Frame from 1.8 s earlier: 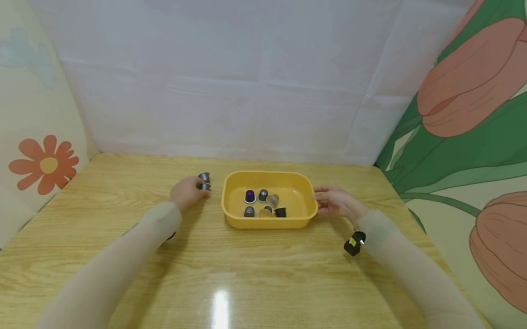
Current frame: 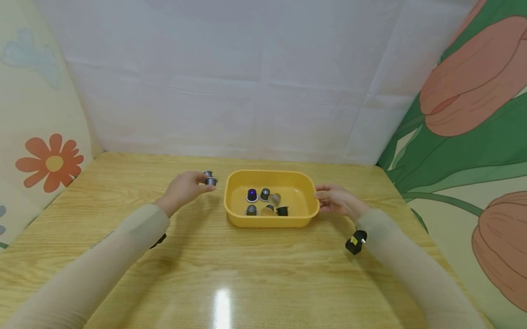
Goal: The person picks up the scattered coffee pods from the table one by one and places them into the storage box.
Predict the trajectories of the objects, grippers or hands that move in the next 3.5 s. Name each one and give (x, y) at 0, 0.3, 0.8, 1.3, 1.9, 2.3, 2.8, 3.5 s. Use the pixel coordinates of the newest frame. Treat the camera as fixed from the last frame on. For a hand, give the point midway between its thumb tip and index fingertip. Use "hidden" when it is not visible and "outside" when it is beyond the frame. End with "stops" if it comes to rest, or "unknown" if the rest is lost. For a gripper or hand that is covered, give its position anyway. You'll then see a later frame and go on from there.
blue-gray metallic coffee pod: (211, 182) (215, 184) (221, 185) (226, 184) (234, 185) (238, 188) (241, 187) (252, 186)
left hand: (206, 184) (209, 185) (215, 187) (220, 187) (226, 188) (229, 191) (234, 191) (245, 189)

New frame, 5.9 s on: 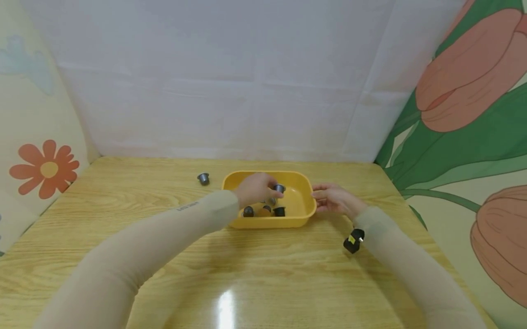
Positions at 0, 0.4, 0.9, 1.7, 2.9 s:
blue-gray metallic coffee pod: (279, 189) (283, 189) (285, 189) (288, 187) (283, 201)
left hand: (272, 196) (275, 195) (278, 194) (280, 192) (278, 183)

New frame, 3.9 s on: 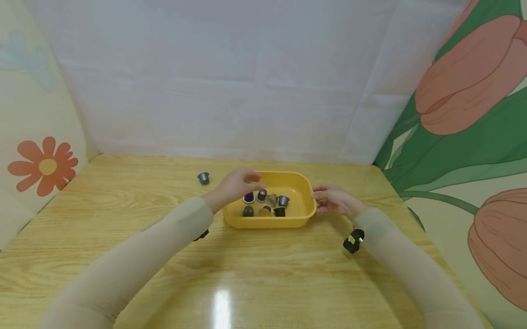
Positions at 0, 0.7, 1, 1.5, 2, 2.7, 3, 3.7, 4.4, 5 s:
left hand: (254, 181) (236, 180) (228, 179) (218, 179) (210, 178) (201, 177) stops

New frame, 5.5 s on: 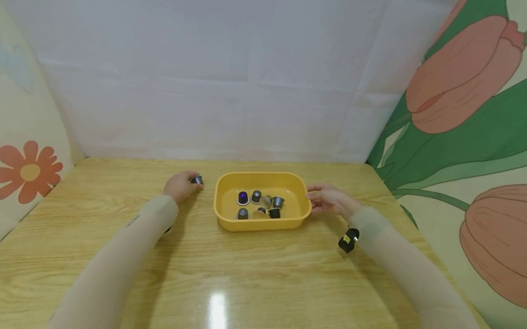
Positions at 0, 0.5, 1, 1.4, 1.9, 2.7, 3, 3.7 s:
blue-gray metallic coffee pod: (198, 180) (196, 182) (198, 180) (200, 178) (207, 180) (217, 187) (221, 190) (228, 193)
left hand: (192, 180) (191, 183) (193, 181) (196, 179) (202, 180) (212, 189) (216, 192) (223, 195)

